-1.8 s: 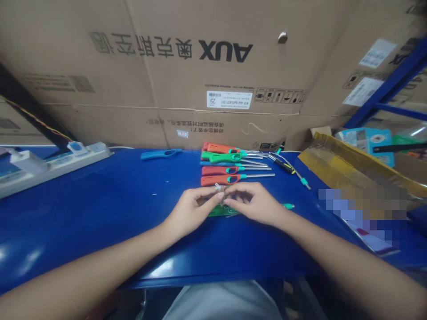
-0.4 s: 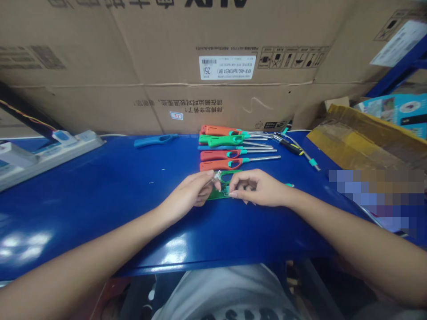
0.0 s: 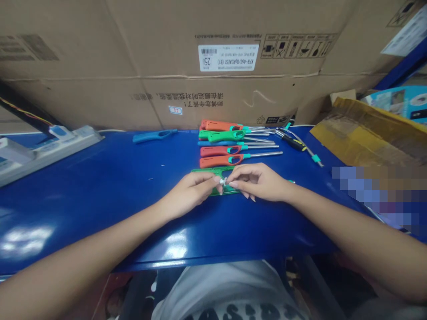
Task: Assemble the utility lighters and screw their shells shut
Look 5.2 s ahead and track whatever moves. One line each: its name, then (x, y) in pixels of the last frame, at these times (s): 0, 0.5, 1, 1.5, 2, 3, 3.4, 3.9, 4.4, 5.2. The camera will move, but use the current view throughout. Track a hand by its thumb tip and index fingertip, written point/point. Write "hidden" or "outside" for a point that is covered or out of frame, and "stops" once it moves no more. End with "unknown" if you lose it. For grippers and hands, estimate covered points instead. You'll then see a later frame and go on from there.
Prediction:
right hand: (229, 187)/(226, 185) (229, 187)/(229, 188) (229, 187)/(230, 189) (230, 191)/(230, 193) (229, 186)/(230, 187) (230, 188)/(231, 191) (228, 187)/(231, 187) (225, 188)/(229, 188) (227, 184)/(230, 186) (227, 184)/(229, 183)

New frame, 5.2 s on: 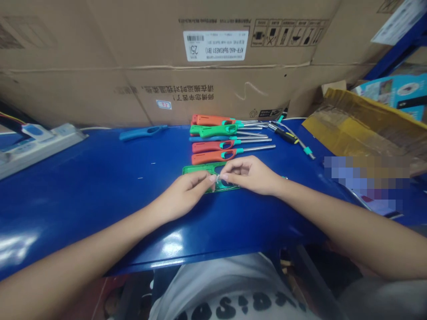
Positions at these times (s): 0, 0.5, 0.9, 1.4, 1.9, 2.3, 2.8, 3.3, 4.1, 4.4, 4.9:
small gas tank with white valve: (216, 179) (217, 178) (216, 177) (216, 178) (216, 177) (217, 178) (210, 186) (210, 185) (205, 188) stops
left hand: (219, 177)/(211, 193) (218, 178)/(210, 193) (218, 175)/(210, 192) (219, 178)/(210, 193) (218, 178)/(211, 193) (219, 177)/(213, 192) (211, 187)/(208, 187) (209, 188)/(205, 185) (203, 191)/(208, 192) (203, 190)/(208, 192) (204, 192)/(204, 188)
right hand: (219, 180)/(222, 179) (219, 183)/(223, 180) (218, 178)/(222, 179) (219, 180)/(221, 178) (220, 182)/(223, 178) (218, 180)/(222, 180) (220, 171)/(222, 177) (222, 171)/(221, 176) (224, 196)/(208, 188) (224, 198)/(208, 190) (223, 204)/(210, 189)

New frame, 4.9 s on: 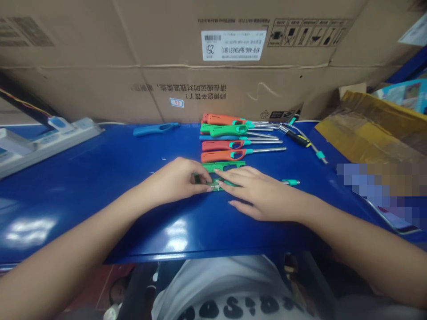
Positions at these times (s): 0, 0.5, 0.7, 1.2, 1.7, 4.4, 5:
left hand: (212, 190)/(212, 186) (207, 188)/(209, 187) (206, 190)/(208, 186) (210, 188)/(211, 182) (221, 189)/(228, 190) (223, 189)/(224, 190) (222, 189)/(223, 191)
right hand: (232, 203)/(218, 187) (234, 202)/(217, 187) (235, 185)/(228, 184) (239, 186)/(236, 187) (245, 186)/(240, 188) (244, 195)/(243, 200) (244, 194)/(245, 201)

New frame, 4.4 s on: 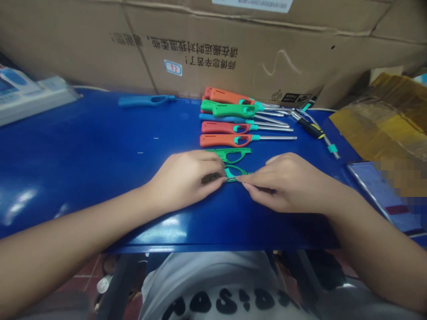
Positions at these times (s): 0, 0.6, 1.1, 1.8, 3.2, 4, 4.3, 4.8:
green lighter shell cover: (225, 155) (225, 155) (225, 155) (225, 155) (232, 145) (228, 173) (227, 175) (228, 177)
left hand: (223, 178)/(223, 179) (222, 178)/(222, 180) (221, 178)/(222, 182) (222, 176)/(222, 179) (211, 159)/(225, 143) (211, 186)/(220, 172) (210, 186)/(217, 175) (210, 187)/(217, 175)
right hand: (248, 187)/(245, 192) (248, 186)/(247, 193) (245, 183)/(242, 193) (261, 170)/(258, 175) (255, 144)/(258, 145) (243, 181)/(237, 163) (240, 186)/(237, 171) (239, 186)/(237, 170)

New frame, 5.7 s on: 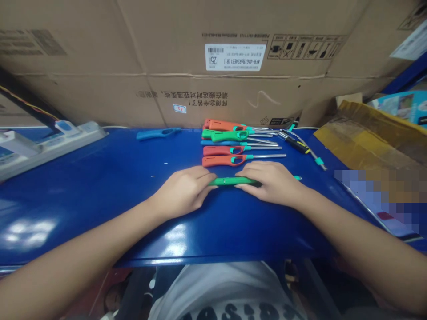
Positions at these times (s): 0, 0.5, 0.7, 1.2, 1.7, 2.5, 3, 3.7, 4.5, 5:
green lighter body with metal tube: (228, 181) (228, 178) (226, 183) (226, 185) (225, 182) (221, 172) (223, 176) (226, 179) (224, 180) (234, 184)
green lighter shell cover: (228, 180) (226, 176) (225, 182) (225, 185) (224, 181) (219, 171) (221, 175) (224, 178) (222, 179) (232, 184)
teal nozzle collar: (298, 178) (295, 176) (294, 176) (300, 178) (304, 171) (267, 172) (247, 173) (247, 177) (250, 176) (259, 179)
black and yellow screwdriver: (291, 141) (291, 141) (291, 141) (291, 141) (291, 141) (291, 141) (291, 141) (291, 141) (289, 140) (243, 125)
left hand: (215, 186)/(216, 183) (220, 186)/(223, 169) (222, 193)/(220, 183) (224, 195)/(222, 193) (223, 190)/(224, 184) (213, 178)/(215, 174) (216, 183)/(218, 179) (219, 187)/(220, 182) (207, 184)/(210, 177) (212, 192)/(219, 183)
right hand: (239, 186)/(237, 181) (245, 174)/(251, 180) (237, 186)/(236, 184) (239, 191)/(233, 187) (248, 182)/(244, 184) (255, 172)/(252, 168) (249, 177)/(245, 174) (244, 180)/(242, 181) (292, 148)/(296, 143) (249, 123)/(243, 125)

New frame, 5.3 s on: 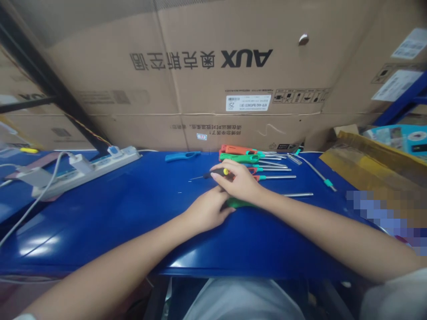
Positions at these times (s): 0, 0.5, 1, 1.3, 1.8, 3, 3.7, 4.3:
green lighter body with metal tube: (244, 203) (252, 201) (261, 203) stops
green lighter shell cover: (242, 203) (250, 200) (259, 203) stops
black and yellow screwdriver: (210, 174) (231, 165) (268, 171) (269, 173) (265, 177) (267, 174) (275, 176) (258, 180)
tiny silver screw: (195, 178) (206, 174) (240, 190) (240, 195) (235, 198) (233, 192) (237, 195) hidden
left hand: (233, 209)/(237, 199) (240, 210)/(243, 197) (245, 214)/(250, 200) (243, 205)/(244, 189) (242, 202)/(241, 200) (241, 194)/(239, 193) (244, 198)/(241, 197) (250, 213)/(244, 211)
right hand: (212, 175)/(209, 174) (246, 151)/(241, 156) (281, 151)/(272, 161) (280, 149)/(273, 164) (274, 156)/(267, 167) (280, 156)/(273, 165) (297, 161)/(285, 165) (249, 179)/(247, 159)

